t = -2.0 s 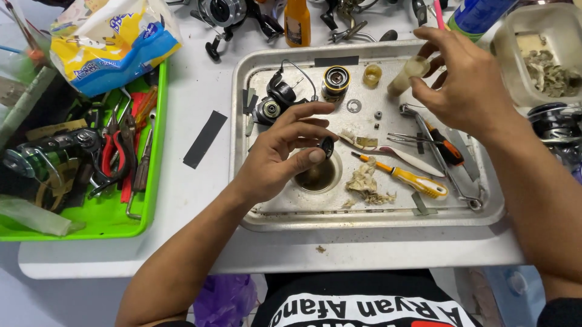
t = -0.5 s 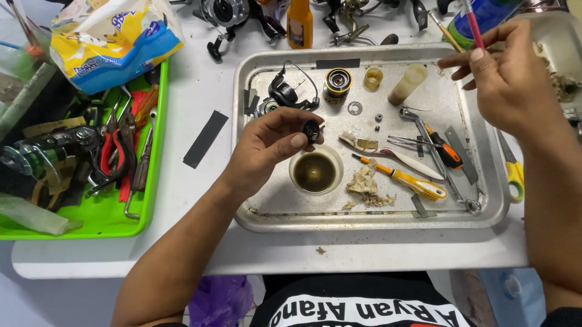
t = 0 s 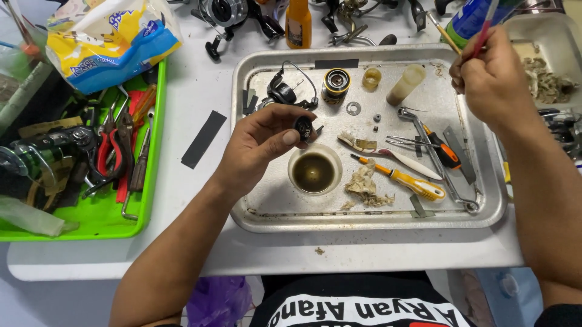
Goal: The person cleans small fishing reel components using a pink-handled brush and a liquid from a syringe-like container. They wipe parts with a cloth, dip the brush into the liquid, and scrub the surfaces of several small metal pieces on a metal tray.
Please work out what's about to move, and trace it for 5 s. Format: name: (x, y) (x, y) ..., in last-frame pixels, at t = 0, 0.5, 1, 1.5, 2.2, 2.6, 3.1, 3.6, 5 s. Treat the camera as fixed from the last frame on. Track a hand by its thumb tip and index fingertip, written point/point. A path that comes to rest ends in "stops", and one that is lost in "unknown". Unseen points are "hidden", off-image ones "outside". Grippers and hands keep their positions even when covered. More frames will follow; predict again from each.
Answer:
black round reel knob: (303, 127) (302, 125) (306, 124) (296, 122) (313, 132) (320, 143) (315, 148) (305, 122) (330, 147)
translucent plastic tube: (406, 84) (411, 76) (429, 63) stops
pink-handled brush: (485, 29) (441, 57) (469, 39) (439, 66) (405, 93) stops
tiny dark metal nut: (375, 129) (375, 129) (375, 129) (375, 129) (375, 129) (375, 129) (375, 129) (375, 129) (389, 114)
left hand: (297, 136)/(307, 116) (297, 136)/(307, 116) (295, 136)/(307, 117) (289, 133)/(301, 114) (308, 145)/(318, 121) (311, 153)/(325, 128) (305, 151)/(328, 135) (297, 134)/(303, 110) (321, 160)/(330, 134)
right hand: (468, 67)/(464, 54) (409, 83)/(417, 66) (429, 67)/(447, 43) (444, 73)/(449, 71) (410, 100)/(413, 90) (408, 100)/(412, 86) (410, 94)/(418, 84) (396, 111)/(415, 118) (390, 124)/(395, 116)

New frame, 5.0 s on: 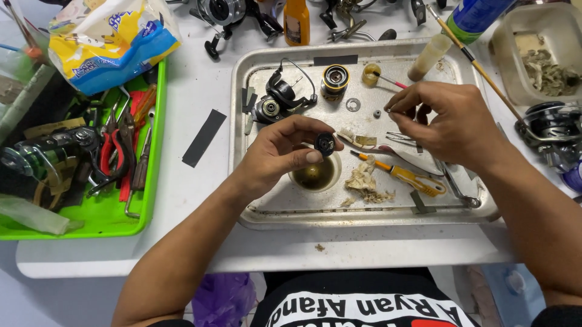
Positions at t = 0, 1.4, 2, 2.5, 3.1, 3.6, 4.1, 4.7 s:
black round reel knob: (325, 144) (281, 147) (278, 147) (278, 147) (278, 147) (278, 147) hidden hidden
small silver metal bushing: (376, 114) (376, 114) (371, 128) (352, 163) (349, 166) (349, 171) (323, 141) (328, 146)
tiny dark metal nut: (388, 111) (380, 127) stops
left hand: (319, 157)/(329, 132) (279, 156)/(287, 141) (274, 161)/(279, 137) (346, 178)/(345, 163) (347, 176)/(349, 167) (343, 178)/(340, 171) (320, 151)/(319, 134) (324, 156)/(326, 138)
right hand: (390, 121)/(396, 112) (388, 119)/(387, 109) (380, 132)/(371, 124) (360, 170)/(353, 156) (354, 173)/(351, 161) (354, 175)/(348, 165) (406, 91)/(410, 78) (406, 84)/(411, 80)

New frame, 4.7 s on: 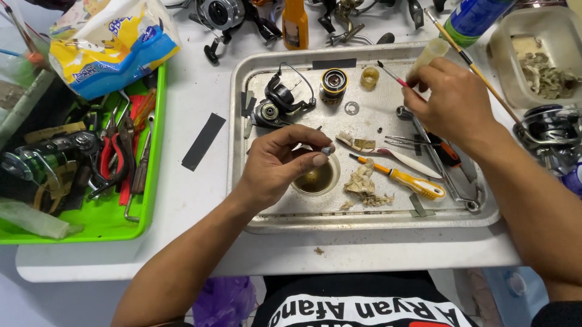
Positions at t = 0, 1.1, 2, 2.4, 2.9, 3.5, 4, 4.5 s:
pink-handled brush: (406, 86) (473, 15) (464, 24) (493, 15) (428, 132) (411, 137) (404, 155) (403, 164)
small silver metal bushing: (327, 150) (323, 146) (322, 147) (325, 147) (334, 158) (335, 164) (330, 154) (329, 156)
left hand: (323, 160)/(325, 142) (318, 154)/(321, 138) (317, 155)/(319, 139) (319, 157)/(320, 137) (330, 171)/(329, 151) (334, 175)/(330, 151) (324, 162)/(324, 144) (324, 164)/(321, 148)
right hand: (405, 87)/(410, 83) (467, 15)/(462, 15) (449, 29)/(450, 26) outside/(516, 12) (426, 140)/(418, 129) (412, 144)/(402, 132) (398, 163)/(398, 151) (398, 169)/(400, 161)

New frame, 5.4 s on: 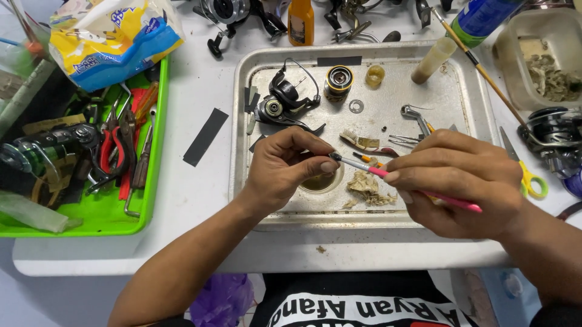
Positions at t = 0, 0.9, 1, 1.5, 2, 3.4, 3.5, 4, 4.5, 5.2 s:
pink-handled brush: (405, 183) (400, 200) (400, 200) (417, 195) (415, 189) (396, 200) (410, 192) (430, 112) (429, 114) (428, 119)
small silver metal bushing: (334, 159) (332, 159) (332, 159) (337, 164) (336, 162) (335, 157) (333, 152) hidden hidden (282, 151)
left hand: (332, 167)/(325, 153) (326, 162)/(332, 150) (326, 161)/(332, 148) (327, 166)/(335, 154) (328, 167)/(333, 147) (326, 158)/(332, 146) (326, 156)/(328, 142) (278, 137)/(285, 114) (277, 141)/(295, 126) (276, 158)/(288, 126)
right hand: (400, 182)/(392, 174) (399, 205)/(386, 194) (399, 206)/(384, 194) (413, 189)/(403, 185) (407, 190)/(401, 177) (393, 200)/(381, 195) (405, 184)/(397, 187) (431, 117)/(414, 114) (425, 117)/(410, 114) (423, 118)/(407, 119)

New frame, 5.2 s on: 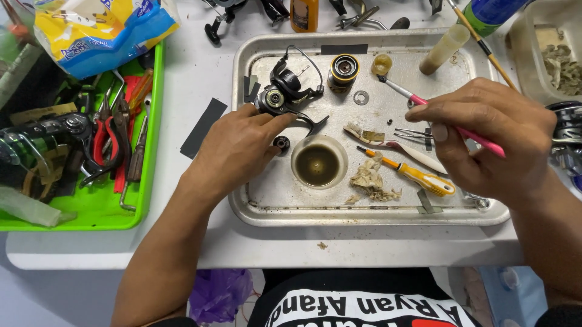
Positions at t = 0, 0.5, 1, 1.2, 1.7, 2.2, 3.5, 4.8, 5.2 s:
black round reel knob: (282, 144) (282, 144) (309, 160) (330, 185) (344, 200) (350, 198) (401, 143) (392, 162) (377, 162)
pink-handled brush: (439, 114) (436, 116) (411, 115) (386, 142) (369, 173) (373, 169) (420, 126) (409, 140) (410, 134)
small silver metal bushing: (282, 144) (282, 144) (309, 160) (330, 187) (345, 202) (351, 200) (404, 145) (396, 164) (379, 163)
crumpled stained cloth: (370, 178) (370, 178) (370, 178) (370, 178) (370, 178) (370, 178) (381, 175) (392, 198) (392, 198)
left hand: (275, 151)/(289, 118) (284, 154)/(272, 141) (313, 173)/(311, 148) (335, 196)/(330, 170) (365, 212)/(333, 186) (364, 220)/(341, 180) (376, 193)/(369, 193) (386, 191)/(382, 139) (379, 183)/(378, 145)
right hand: (434, 112)/(417, 114) (434, 116)/(414, 116) (400, 137)/(389, 128) (364, 172)/(365, 151) (354, 210)/(353, 183) (360, 210)/(357, 181) (413, 137)/(413, 151) (405, 156)/(400, 169) (417, 147)/(396, 155)

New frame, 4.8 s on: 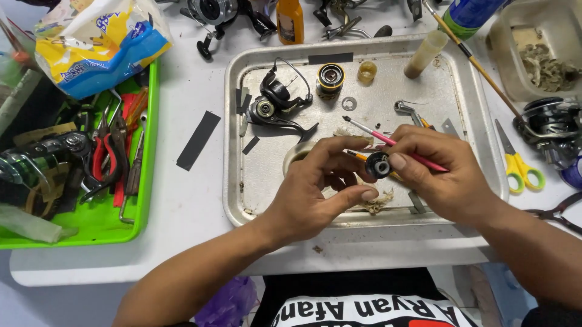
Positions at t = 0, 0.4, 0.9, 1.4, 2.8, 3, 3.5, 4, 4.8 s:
black round reel knob: (378, 165) (364, 166) (366, 176) (362, 179) (344, 162) (344, 169) hidden hidden hidden
pink-handled brush: (394, 144) (395, 137) (398, 122) (422, 123) (425, 114) (419, 115) (405, 123) (415, 114) (476, 9)
small silver metal bushing: (383, 167) (366, 167) (369, 177) (383, 175) (381, 166) (376, 164) (367, 169) (362, 167) (336, 152)
left hand: (374, 194)/(367, 144) (367, 186)/(365, 149) (370, 200)/(368, 166) (372, 201)/(363, 170) (343, 166)/(361, 152) (340, 163)/(366, 156) (348, 170)/(360, 159) (354, 172)/(358, 169) (328, 151)/(331, 157)
right hand: (390, 159)/(388, 171) (402, 149)/(383, 158) (375, 190)/(370, 166) (379, 185)/(388, 165) (385, 174)/(384, 153) (379, 174)/(379, 153) (371, 176)/(369, 155) (379, 175)/(375, 147) outside

